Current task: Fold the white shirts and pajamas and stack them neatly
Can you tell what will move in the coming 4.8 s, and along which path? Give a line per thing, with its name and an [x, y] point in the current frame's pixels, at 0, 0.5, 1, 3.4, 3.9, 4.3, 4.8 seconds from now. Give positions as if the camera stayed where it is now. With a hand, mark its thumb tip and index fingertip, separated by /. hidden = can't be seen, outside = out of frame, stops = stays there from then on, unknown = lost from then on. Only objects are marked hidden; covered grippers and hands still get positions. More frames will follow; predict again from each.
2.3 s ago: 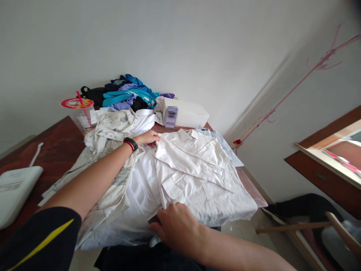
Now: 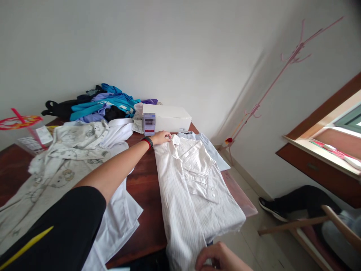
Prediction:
white striped button-up shirt: [193, 196] [192, 194] [193, 197] [181, 196] [178, 189] [180, 191] [184, 198]
left hand: [172, 140]/[172, 139] [177, 215]/[189, 194] [187, 259]/[198, 221] [169, 146]/[166, 138] [167, 140]/[166, 139] [162, 140]/[162, 140] [162, 147]/[168, 140]
right hand: outside outside/[189, 270] [229, 236]/[226, 242] outside [183, 217]/[178, 193] [192, 228]/[187, 210] [173, 174]/[169, 169]

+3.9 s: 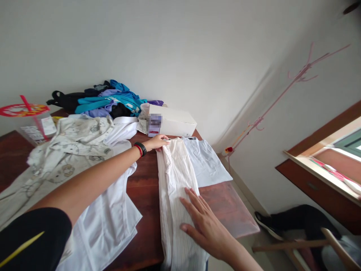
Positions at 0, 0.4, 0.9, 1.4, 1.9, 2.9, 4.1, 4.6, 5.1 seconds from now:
white striped button-up shirt: [179, 197] [180, 199] [184, 207] [183, 201] [182, 201] [182, 200] [185, 197] [193, 214] [192, 210]
left hand: [172, 144]/[170, 142] [166, 143]/[166, 143] [166, 151]/[172, 144] [170, 147]/[170, 148] [165, 144]/[164, 144] unknown
right hand: [184, 229]/[180, 202] [193, 242]/[189, 222] [178, 181]/[175, 175] [171, 148]/[172, 146] [168, 146]/[172, 138] [172, 146]/[176, 149] [200, 251]/[190, 231] outside [252, 260]/[258, 265]

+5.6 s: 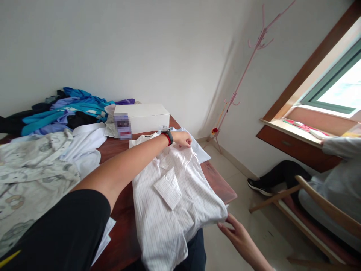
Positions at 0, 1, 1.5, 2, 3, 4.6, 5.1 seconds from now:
white striped button-up shirt: [174, 197] [174, 198] [176, 196] [175, 196] [172, 195] [181, 189] [180, 190]
left hand: [188, 147]/[188, 148] [145, 152]/[158, 151] [145, 140]/[148, 141] unknown
right hand: [218, 224]/[216, 217] [185, 255]/[182, 242] unknown

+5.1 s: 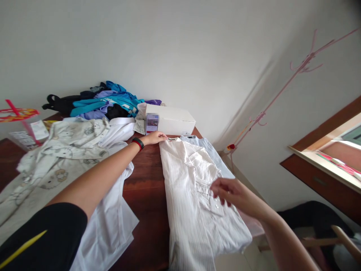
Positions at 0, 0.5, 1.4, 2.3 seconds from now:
white striped button-up shirt: [197, 203] [194, 197] [198, 199] [205, 214]
left hand: [169, 139]/[168, 140] [167, 141]/[165, 142] [191, 169]/[190, 153] [198, 168]/[199, 166]
right hand: [211, 187]/[212, 195] [182, 143]/[185, 147] [200, 172]/[201, 177] outside

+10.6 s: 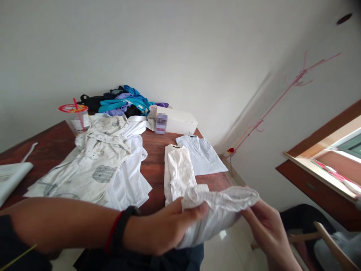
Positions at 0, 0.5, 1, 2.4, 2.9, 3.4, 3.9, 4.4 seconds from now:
white striped button-up shirt: [189, 192] [181, 170] [183, 169] [181, 189] [183, 198] stops
left hand: [206, 187]/[220, 188] [178, 138]/[177, 140] [178, 137]/[177, 140] [194, 226]/[207, 208] [188, 191]/[188, 173] [174, 189]/[164, 187] [180, 192]/[175, 192] [179, 194]/[178, 188]
right hand: [234, 203]/[229, 201] [188, 140]/[187, 145] [189, 140]/[188, 142] [201, 241]/[193, 213] [209, 221]/[206, 205] [196, 188]/[195, 192] [205, 186]/[200, 190] [201, 189]/[197, 185]

